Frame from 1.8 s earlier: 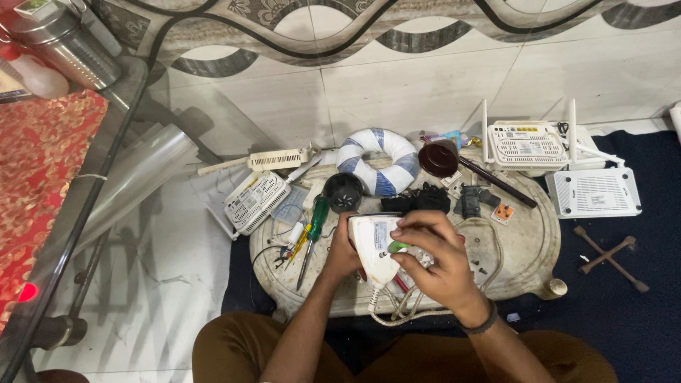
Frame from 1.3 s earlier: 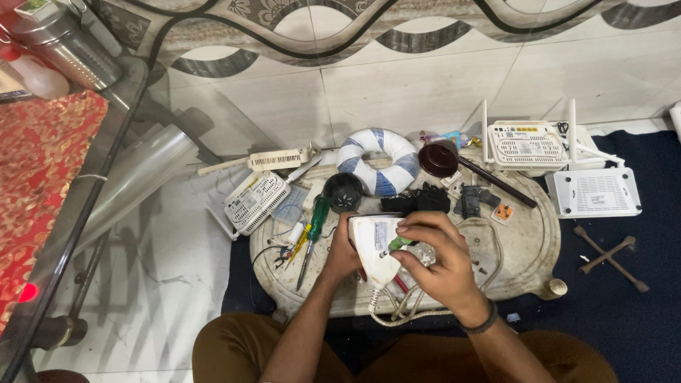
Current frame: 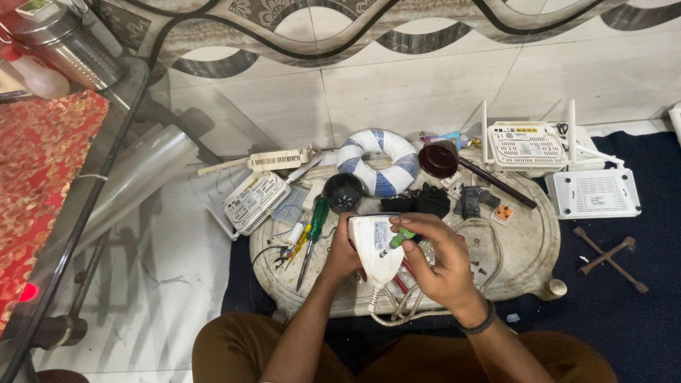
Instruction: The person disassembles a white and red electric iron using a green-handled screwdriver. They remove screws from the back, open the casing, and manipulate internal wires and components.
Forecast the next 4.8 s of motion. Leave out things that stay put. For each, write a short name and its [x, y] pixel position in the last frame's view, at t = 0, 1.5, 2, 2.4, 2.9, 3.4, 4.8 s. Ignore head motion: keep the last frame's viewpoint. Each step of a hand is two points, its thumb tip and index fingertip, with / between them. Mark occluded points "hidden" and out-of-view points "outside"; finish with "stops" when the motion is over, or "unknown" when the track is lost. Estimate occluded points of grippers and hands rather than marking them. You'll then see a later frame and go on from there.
white and red electric iron: [375, 249] [378, 247] [349, 228] [352, 239] [349, 239] [349, 238] [348, 228]
light green-handled screwdriver: [398, 239] [434, 222] [454, 206] [453, 200] [440, 202] [436, 204] [435, 205]
white iron back cover with label: [376, 242] [379, 241] [343, 206] [341, 199] hidden hidden hidden
left hand: [382, 251]/[361, 217] [382, 246]/[362, 216] [341, 212]/[339, 200] [345, 219]/[348, 219] [339, 226]/[343, 229] [330, 226]/[340, 233] [394, 242]/[390, 235]
right hand: [403, 242]/[404, 222] [449, 222]/[465, 193] [473, 204]/[500, 172] [471, 195]/[495, 166] [454, 196]/[473, 170] [446, 199]/[465, 171] [445, 199]/[464, 173]

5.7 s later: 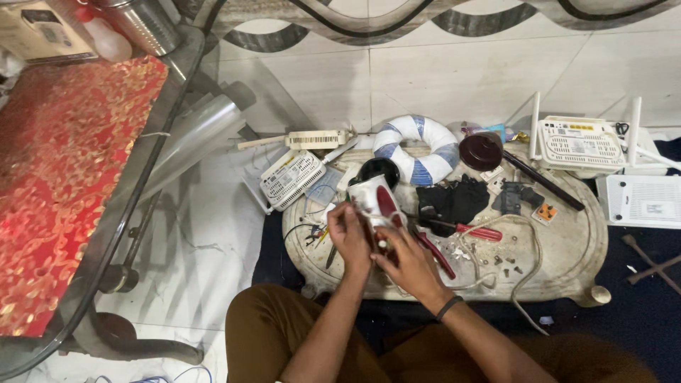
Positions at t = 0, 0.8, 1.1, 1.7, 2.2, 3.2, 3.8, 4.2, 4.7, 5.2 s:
white and red electric iron: [380, 216] [375, 221] [376, 221] [377, 219] [379, 221] [403, 215] [409, 216] [426, 223] stops
light green-handled screwdriver: [385, 245] [392, 245] [399, 239] [402, 240] [412, 237] hidden [516, 213] [452, 216] [454, 217] [458, 217]
white iron back cover with label: hidden hidden hidden hidden hidden [397, 194] [405, 197] [430, 210] [430, 212] [432, 206]
left hand: [350, 210]/[351, 208] [366, 233]/[370, 238] [361, 248]/[355, 252] [360, 248]/[359, 241] [354, 214]/[354, 218] [395, 226]/[380, 205] [401, 231]/[387, 210] [421, 241]/[404, 208] [424, 243]/[404, 204] [424, 245]/[398, 198]
right hand: [373, 256]/[379, 227] [381, 250]/[394, 222] [384, 248]/[395, 222] [387, 247]/[399, 222] [392, 249]/[404, 219] [431, 253]/[426, 231] [488, 214]/[486, 204] [420, 240]/[445, 186] [422, 237]/[441, 185] [423, 233]/[444, 183]

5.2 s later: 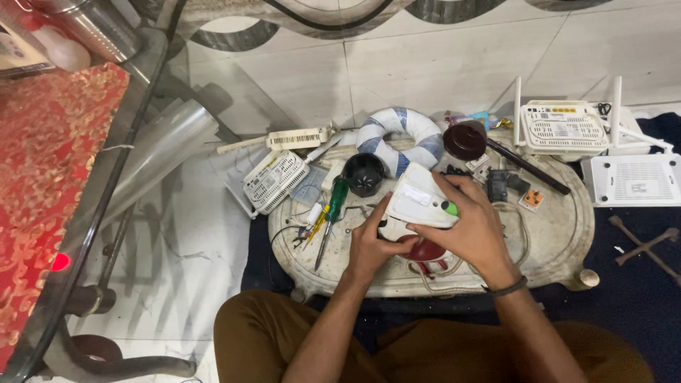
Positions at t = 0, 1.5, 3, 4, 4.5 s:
light green-handled screwdriver: [450, 209] [488, 201] [467, 209] [473, 206] [461, 215]
white iron back cover with label: [422, 199] [490, 185] [489, 192] stops
left hand: [417, 238]/[388, 191] [411, 240]/[397, 205] [415, 236]/[384, 195] [404, 250]/[393, 206] [407, 240]/[386, 197]
right hand: [414, 226]/[433, 174] [470, 197]/[511, 179] [435, 229]/[436, 182] [452, 214]/[446, 181] [436, 224]/[432, 194]

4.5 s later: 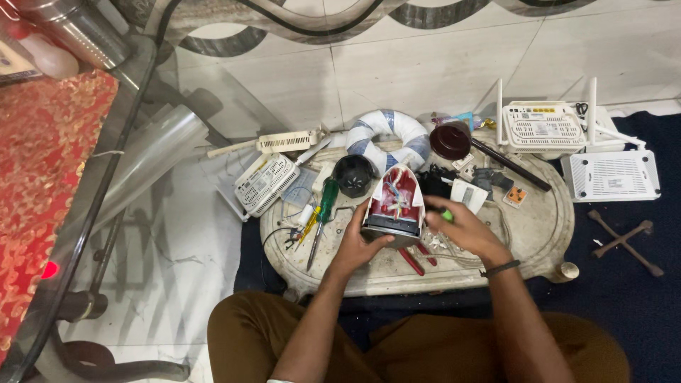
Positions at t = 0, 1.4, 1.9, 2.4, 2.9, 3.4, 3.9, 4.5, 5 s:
white and red electric iron: [395, 207] [403, 219] [404, 222] [404, 222] [404, 222] [395, 213] [403, 217] stops
light green-handled screwdriver: [446, 215] [505, 196] [459, 202] [457, 202] [456, 202] [434, 205] [443, 202] [446, 203] [437, 206]
left hand: [395, 240]/[374, 199] [404, 256]/[388, 211] [407, 260]/[393, 212] [406, 259]/[392, 213] [406, 259]/[392, 212] [399, 252]/[386, 202] [405, 257]/[393, 210] stops
right hand: [422, 224]/[418, 195] [495, 201]/[503, 177] [459, 208]/[454, 187] [456, 207]/[451, 189] [451, 209]/[449, 191] [420, 208]/[422, 182] [428, 205]/[432, 176] [432, 205]/[450, 172] [429, 208]/[445, 180]

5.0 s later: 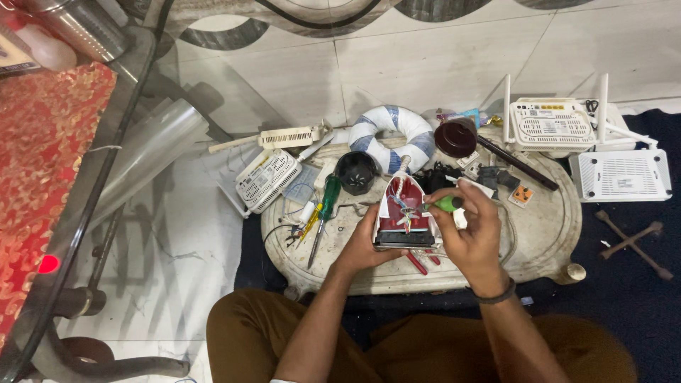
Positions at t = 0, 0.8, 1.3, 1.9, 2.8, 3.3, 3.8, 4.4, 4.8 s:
light green-handled screwdriver: [442, 205] [434, 201] [442, 198] [440, 199] [441, 199] [450, 197] [443, 204] [424, 206] [418, 209]
right hand: [433, 207]/[451, 179] [435, 206]/[434, 185] [432, 202]/[443, 176] [432, 204]/[451, 172] [433, 203]/[435, 178] [442, 200]/[448, 170] [433, 207]/[438, 179] [419, 213]/[426, 187] [418, 213]/[418, 194]

